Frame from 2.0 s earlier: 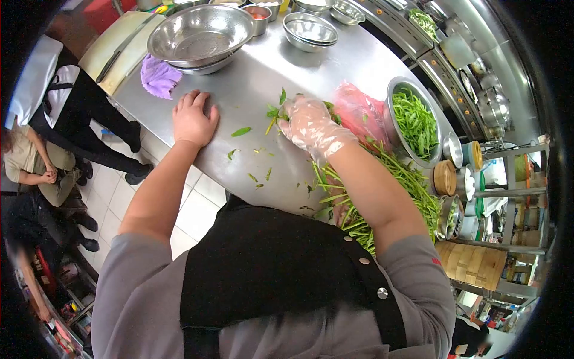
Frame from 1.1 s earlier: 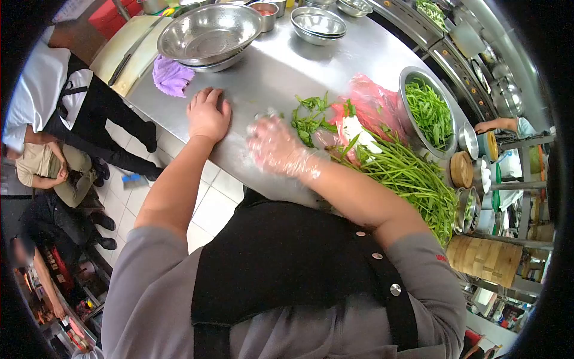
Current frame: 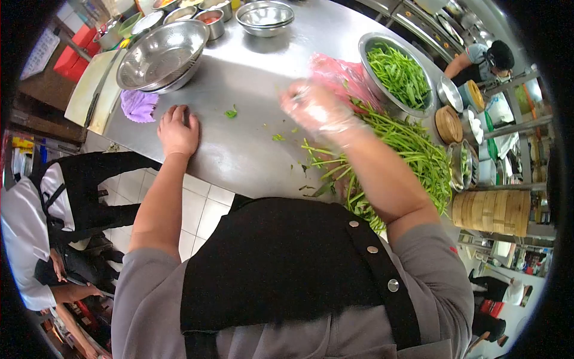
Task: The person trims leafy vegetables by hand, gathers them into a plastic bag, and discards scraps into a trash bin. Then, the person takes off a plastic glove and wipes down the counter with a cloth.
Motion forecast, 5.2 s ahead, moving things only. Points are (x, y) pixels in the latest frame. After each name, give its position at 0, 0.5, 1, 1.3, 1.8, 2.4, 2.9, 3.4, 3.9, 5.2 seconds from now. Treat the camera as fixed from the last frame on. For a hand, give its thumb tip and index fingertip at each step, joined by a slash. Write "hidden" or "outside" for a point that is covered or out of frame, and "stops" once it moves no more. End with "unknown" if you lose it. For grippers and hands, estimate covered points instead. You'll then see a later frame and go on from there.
pink plastic bag: (341, 79) (341, 79) (319, 88) (321, 84) (333, 86) (333, 86) (333, 86) (333, 86) (333, 86) (340, 88)
left hand: (191, 116)/(183, 107) (191, 116)/(183, 106) (190, 116)/(181, 107) (190, 116)/(182, 106) (189, 116)/(181, 106) (190, 116)/(181, 106) (192, 114)/(184, 105) (192, 115)/(182, 105) (201, 119)/(196, 105) (330, 69)/(328, 69)
right hand: (283, 101)/(291, 105) (405, 137)/(411, 132) (312, 89)/(317, 85) (336, 87)/(341, 86) (229, 117)/(225, 108) (285, 131)/(285, 130) (392, 120)/(389, 112) (381, 216)/(379, 209) (390, 245)/(405, 239) (412, 219)/(406, 219)

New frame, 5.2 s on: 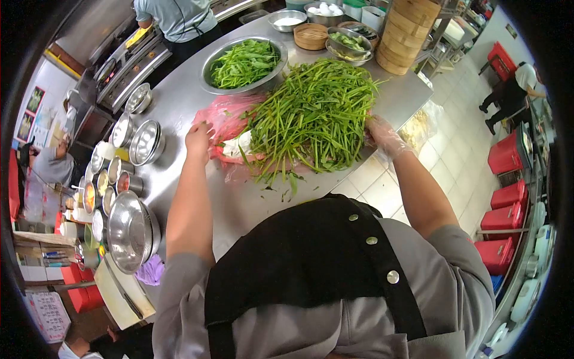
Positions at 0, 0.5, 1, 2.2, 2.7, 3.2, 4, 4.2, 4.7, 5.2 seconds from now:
pink plastic bag: (229, 121) (229, 123) (231, 119) (256, 77) (277, 117) (267, 125) (265, 121) (264, 121) (267, 129) (279, 122)
bunch of green vegetable stems: (314, 115) (314, 115) (314, 115) (300, 119) (306, 118) (302, 118) (317, 112) (321, 110) (319, 115) (311, 114)
left hand: (207, 124)/(208, 124) (201, 125)/(201, 122) (220, 133)/(210, 136) (256, 70)/(262, 73) (308, 164)/(306, 154) (317, 184)/(319, 173) (302, 139)/(315, 116) (306, 136)/(312, 123) (317, 142)/(291, 92) (299, 136)/(297, 90)
right hand: (366, 119)/(365, 123) (363, 124)/(366, 120) (359, 120)/(359, 129) (330, 145)/(324, 143) (310, 142)/(307, 154) (300, 136)/(290, 151) (310, 161)/(312, 166) (315, 159)/(316, 163) (323, 159)/(324, 162) (338, 166)/(337, 173)

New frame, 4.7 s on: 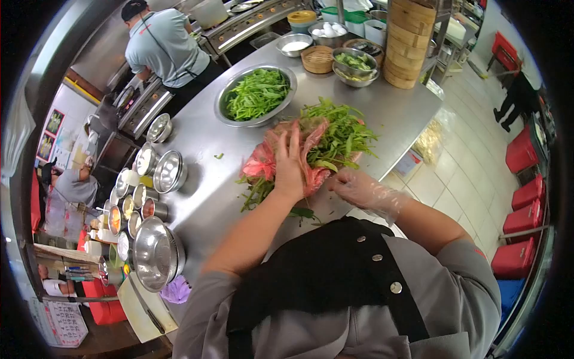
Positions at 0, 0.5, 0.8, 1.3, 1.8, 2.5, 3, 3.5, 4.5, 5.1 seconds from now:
pink plastic bag: (283, 157) (294, 148) (301, 150) (308, 152) (274, 125) (214, 155) (136, 148) (106, 182) (130, 177) (138, 221)
bunch of green vegetable stems: (327, 144) (321, 142) (323, 144) (325, 140) (261, 164) (204, 186) (151, 206) (120, 213) (135, 184) (144, 256)
handful of stem and leaf scraps: (303, 214) (303, 214) (303, 214) (303, 214) (303, 214) (261, 199) (259, 196) (259, 196) (259, 196) (253, 203)
left hand: (327, 170)/(298, 126) (312, 164)/(305, 121) (322, 167)/(319, 128) (319, 157)/(318, 131) (272, 124)/(252, 81) (199, 135)/(177, 98) (125, 156)/(114, 141) (94, 189)/(97, 185) (116, 193)/(119, 184) (113, 202)/(80, 172)
right hand: (333, 187)/(335, 189) (348, 192)/(348, 198) (355, 197)/(354, 202) (361, 193)/(360, 198) (373, 158)/(376, 141) (276, 193)/(266, 173) (290, 141)/(287, 121) (224, 150)/(220, 136) (276, 144)/(274, 132) (291, 220)/(263, 197)

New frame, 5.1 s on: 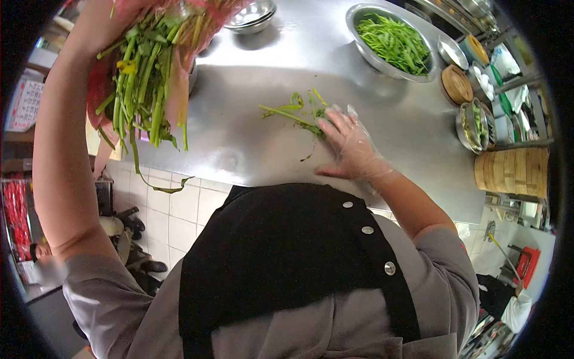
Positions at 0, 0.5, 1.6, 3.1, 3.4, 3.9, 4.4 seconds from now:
pink plastic bag: (179, 22) (192, 20) (162, 58) (85, 242) (93, 269) (103, 272) (80, 234)
bunch of green vegetable stems: (143, 76) (143, 100) (143, 109) (102, 269) (106, 283) (109, 276) (83, 238)
handful of stem and leaf scraps: (303, 115) (283, 103) (304, 104) (358, 122) (303, 124) (139, 175) (91, 159)
right hand: (321, 166)/(321, 122) (260, 121)/(259, 98) (294, 120)/(306, 84) (351, 86)/(356, 104) (282, 88)/(290, 108) (116, 160)/(121, 170) (79, 152)/(83, 156)

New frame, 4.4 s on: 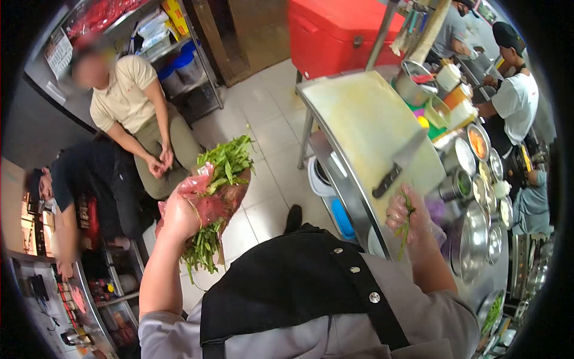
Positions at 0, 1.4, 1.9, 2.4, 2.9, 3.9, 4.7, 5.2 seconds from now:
pink plastic bag: (208, 199) (241, 16) (258, 4) outside outside (361, 10) (402, 39) (413, 58)
bunch of green vegetable stems: (211, 215) (242, 25) (257, 12) outside outside (354, 15) (395, 46) (411, 66)
handful of stem and leaf scraps: (405, 220) (326, 5) (336, 2) (355, 11) (358, 12) (362, 19) (365, 21) (363, 6)
left hand: (217, 200)/(206, 179) (241, 19)/(245, 12) (258, 5)/(261, 2) outside outside (363, 8)/(365, 10) (405, 36)/(405, 38) (420, 54)/(419, 57)
right hand: (407, 186)/(406, 201) outside outside (368, 6)/(363, 8) (372, 11)/(366, 11) (383, 21)/(375, 20) (383, 23)/(381, 30) (376, 9)/(372, 11)

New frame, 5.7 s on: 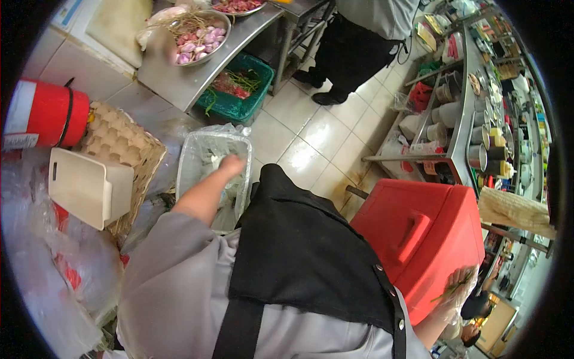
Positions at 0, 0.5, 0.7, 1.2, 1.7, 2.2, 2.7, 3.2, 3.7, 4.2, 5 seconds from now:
handful of stem and leaf scraps: (455, 287) (395, 126) hidden hidden hidden hidden hidden hidden (366, 114) (392, 116) (389, 110)
left hand: (245, 159)/(238, 162) (356, 168)/(343, 157) (407, 192)/(424, 155) (352, 153)/(341, 152) (344, 170)/(333, 167) (336, 163)/(334, 164) (363, 178)/(353, 173) (326, 142)/(315, 141) (372, 203)/(362, 194) (366, 176)/(365, 171) (379, 161)/(378, 156)
right hand: (478, 267)/(469, 277) (408, 87)/(400, 101) (329, 93)/(333, 90) (320, 167)/(316, 167) (333, 167)/(337, 162) (327, 157)/(331, 152) (305, 153)/(306, 147) (306, 199)/(306, 196) (366, 113)/(356, 114) (394, 110)/(373, 114) (404, 95)/(388, 107)

